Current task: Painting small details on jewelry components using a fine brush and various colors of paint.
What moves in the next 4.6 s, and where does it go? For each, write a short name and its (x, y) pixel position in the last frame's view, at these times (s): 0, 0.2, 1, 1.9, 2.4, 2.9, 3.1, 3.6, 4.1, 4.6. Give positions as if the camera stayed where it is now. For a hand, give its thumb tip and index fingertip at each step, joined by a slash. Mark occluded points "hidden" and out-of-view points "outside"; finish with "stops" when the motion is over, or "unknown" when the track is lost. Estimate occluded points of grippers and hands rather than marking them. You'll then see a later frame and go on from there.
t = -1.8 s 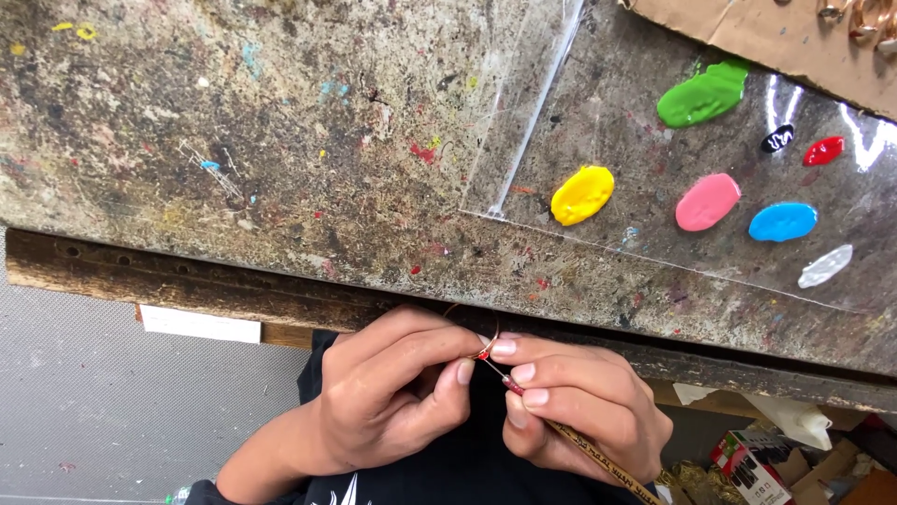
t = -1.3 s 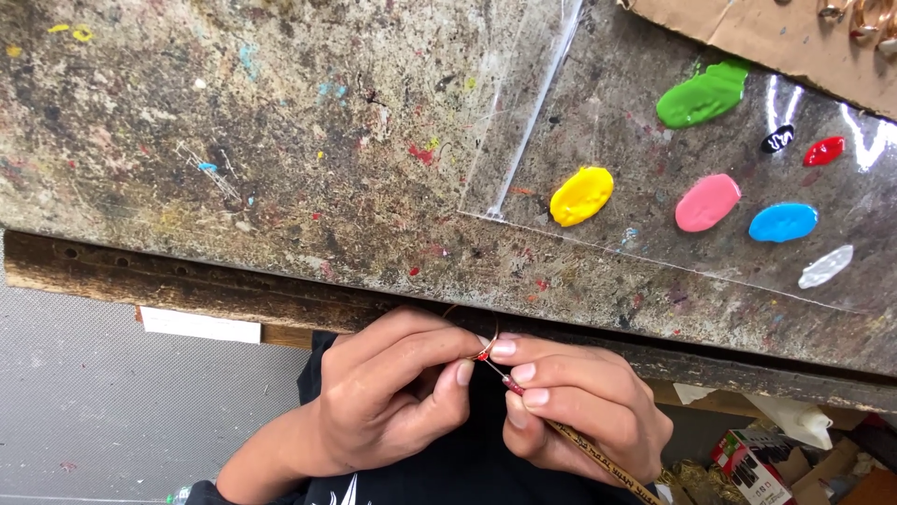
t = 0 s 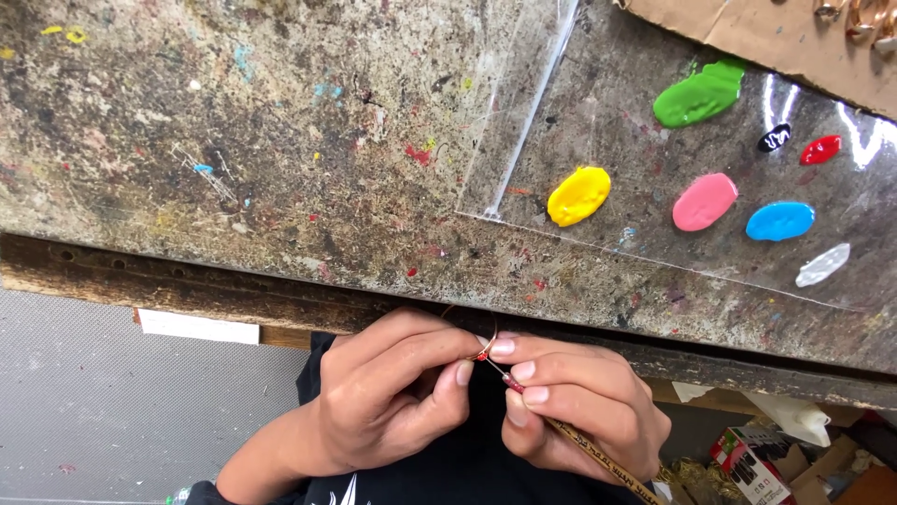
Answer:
fine wooden-handled paint tool: (583, 442) (584, 443) (606, 455) (591, 472) outside outside outside outside outside outside
gold bangle with two red details: (471, 330) (471, 331) (472, 366) (500, 434) outside (517, 458) (514, 436) (491, 421) (416, 358) (453, 362)
left hand: (467, 364)/(476, 347) (465, 362)/(475, 346) (463, 393)/(473, 381) (487, 454)/(500, 450) outside (471, 504)/(471, 487) (497, 466)/(493, 451) (462, 425)/(449, 418) (416, 398)/(407, 397) (448, 396)/(456, 371)
right hand: (509, 399)/(535, 394) (510, 398)/(536, 393) (565, 437)/(556, 401) (519, 410)/(549, 438) outside (537, 488)/outside (526, 504)/outside outside outside outside

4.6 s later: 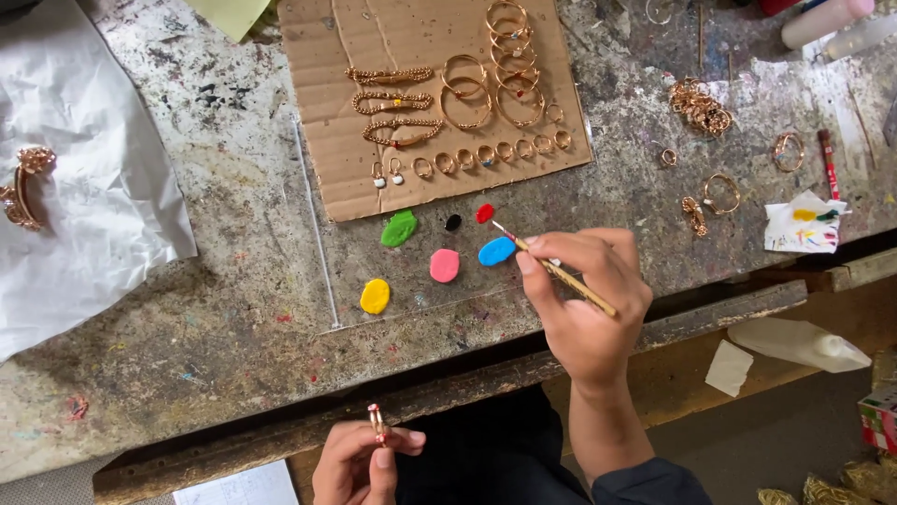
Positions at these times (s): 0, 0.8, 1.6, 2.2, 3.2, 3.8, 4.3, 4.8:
fine wooden-handled paint tool: (556, 271) (548, 265) (458, 425) stops
right hand: (521, 253)/(535, 248) (515, 252)/(533, 244) (413, 431)/(422, 426) (411, 430)/(420, 425) (412, 435)/(422, 432) (409, 442)/(421, 433) (412, 437)/(424, 430) (413, 435)/(424, 428)

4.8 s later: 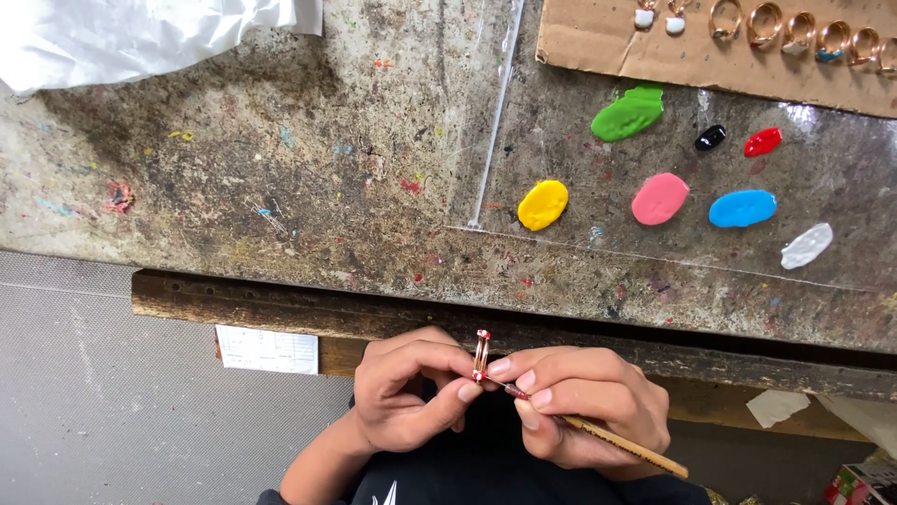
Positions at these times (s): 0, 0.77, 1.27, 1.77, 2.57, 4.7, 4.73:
fine wooden-handled paint tool: (589, 426) (590, 427) (560, 440) (643, 466) outside (839, 475) (836, 474)
gold bangle with two red details: (481, 355) (481, 358) (478, 335) (516, 335) (562, 430) hidden hidden
left hand: (474, 382)/(475, 369) (475, 382)/(474, 371) (473, 394)/(467, 393) (503, 434)/(517, 443) (528, 464)/(540, 455) unknown
right hand: (526, 405)/(541, 401) (527, 403)/(542, 403) (508, 405)/(518, 415) (578, 422)/(607, 440) outside (782, 429)/(801, 441) (779, 427)/(799, 440)

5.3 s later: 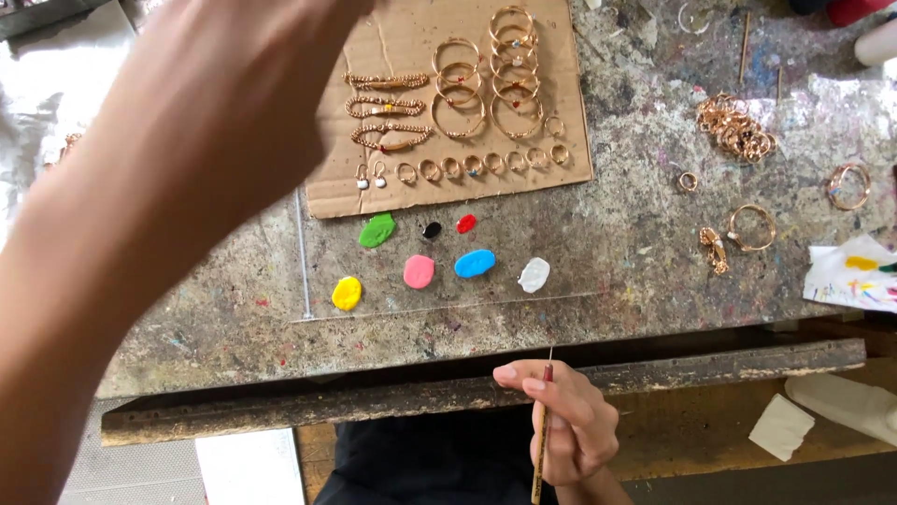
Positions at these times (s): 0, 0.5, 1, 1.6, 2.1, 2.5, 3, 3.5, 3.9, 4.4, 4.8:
fine wooden-handled paint tool: (542, 428) (566, 387) (544, 381) (719, 362) (863, 347) (878, 353) (793, 284) (792, 269) (784, 313) (492, 457) (463, 446)
gold bangle with white charm: (751, 227) (751, 227) (751, 227) (751, 227) (751, 227) (751, 227) (751, 227) (748, 228) (724, 265) (437, 457) (423, 457)
left hand: (226, 123)/(342, 57) (449, 459)/(460, 460) (442, 412)/(444, 396) unknown
right hand: (549, 416)/(529, 384) (556, 397)/(575, 399) (542, 387)/(550, 384) (721, 366)/(734, 357) (873, 359)/(857, 340) (880, 377)/(843, 364) (768, 272)/(786, 267) (761, 265)/(785, 256) (740, 297)/(771, 292) (479, 486)/(470, 474) (446, 470)/(442, 462)

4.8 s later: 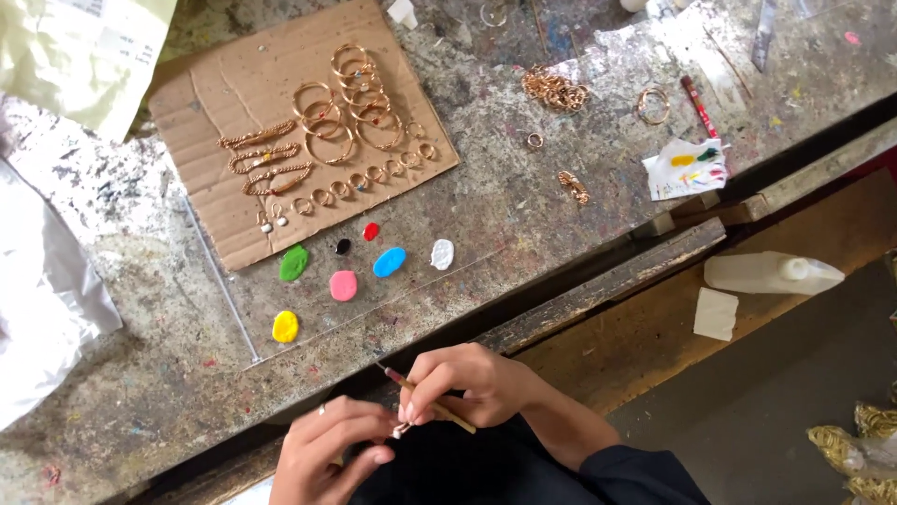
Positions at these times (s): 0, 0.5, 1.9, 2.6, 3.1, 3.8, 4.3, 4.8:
fine wooden-handled paint tool: (425, 397) (417, 392) (533, 319) (394, 396) (413, 393) (443, 383) (442, 290) (407, 260)
gold bangle with white charm: (401, 425) (391, 408) (612, 143) stops
gold bangle with flower charm: (653, 105) (653, 105) (478, 290) (381, 407) (395, 413) (365, 415) (350, 402) (349, 404)
left hand: (391, 451)/(395, 433) (372, 424)/(377, 416) (366, 417)/(369, 400) (355, 435)/(366, 420) (368, 438)/(365, 426) (341, 439)/(350, 425) (326, 426)/(334, 411) (321, 424)/(332, 411)
right hand: (418, 421)/(410, 414) (400, 415)/(399, 399) (519, 290)/(515, 300) (385, 403)/(383, 407) (399, 413)/(405, 403) (425, 384)/(413, 372) (405, 292)/(413, 283) (369, 266)/(377, 261)

